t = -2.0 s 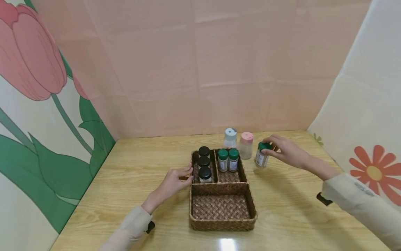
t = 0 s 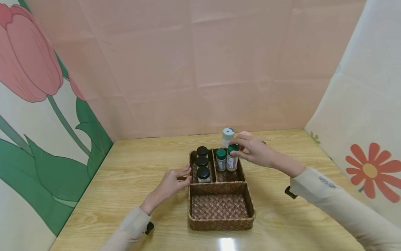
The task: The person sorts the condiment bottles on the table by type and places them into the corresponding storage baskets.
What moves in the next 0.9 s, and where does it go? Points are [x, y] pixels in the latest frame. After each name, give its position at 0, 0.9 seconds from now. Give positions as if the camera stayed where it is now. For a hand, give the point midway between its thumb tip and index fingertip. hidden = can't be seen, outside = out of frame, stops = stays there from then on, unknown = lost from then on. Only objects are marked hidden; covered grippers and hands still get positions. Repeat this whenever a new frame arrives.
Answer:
green-lidded spice jar: [232, 158] [229, 166]
right hand: [240, 150] [236, 161]

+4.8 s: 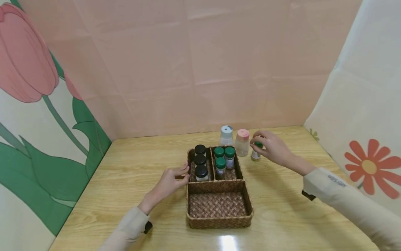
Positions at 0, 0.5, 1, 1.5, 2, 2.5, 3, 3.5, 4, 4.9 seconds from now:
green-lidded spice jar: [257, 150] [257, 150] [257, 150] [257, 150] [257, 150] [257, 149] [256, 146] [256, 143] [251, 145] [239, 149]
right hand: [260, 146] [266, 143] [267, 141] [268, 142] [267, 143] [267, 142] [267, 140] [268, 136] [263, 139] [250, 141]

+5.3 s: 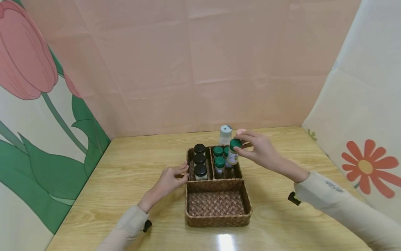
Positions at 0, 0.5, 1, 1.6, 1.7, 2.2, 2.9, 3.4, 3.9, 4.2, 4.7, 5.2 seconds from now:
green-lidded spice jar: [234, 152] [232, 157] [231, 163] [230, 167] stops
right hand: [245, 144] [241, 150] [241, 156] [239, 161] [239, 162] [239, 162] [240, 159] [241, 157] [245, 152] [245, 151] [249, 145] [250, 141]

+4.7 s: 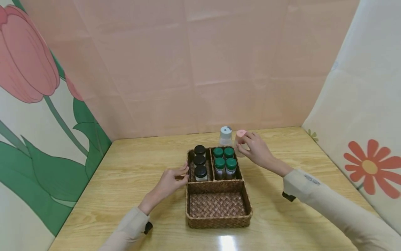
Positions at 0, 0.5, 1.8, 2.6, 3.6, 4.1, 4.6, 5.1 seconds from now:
right hand: [249, 145] [250, 142] [252, 137] [251, 137] [255, 134] [255, 132] [256, 131] [256, 129]

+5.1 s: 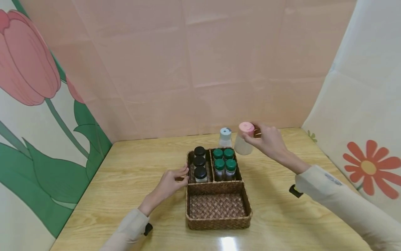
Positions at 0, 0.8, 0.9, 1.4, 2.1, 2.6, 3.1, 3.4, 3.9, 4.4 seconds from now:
pink-capped translucent bottle: [244, 139] [235, 144] [235, 145] [230, 151] [221, 166] [216, 176] [211, 185] [209, 191] [206, 196] [204, 200]
right hand: [255, 130] [247, 135] [246, 136] [241, 142] [233, 158] [226, 168] [220, 177] [218, 183] [214, 189] [212, 193]

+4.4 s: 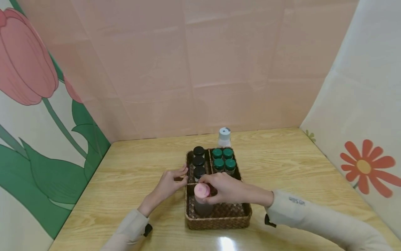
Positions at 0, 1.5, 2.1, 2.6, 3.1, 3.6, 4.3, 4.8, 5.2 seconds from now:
right hand: [211, 193] [211, 192] [213, 189] [214, 181] [216, 177] [219, 171] [223, 163] [225, 156] [230, 148]

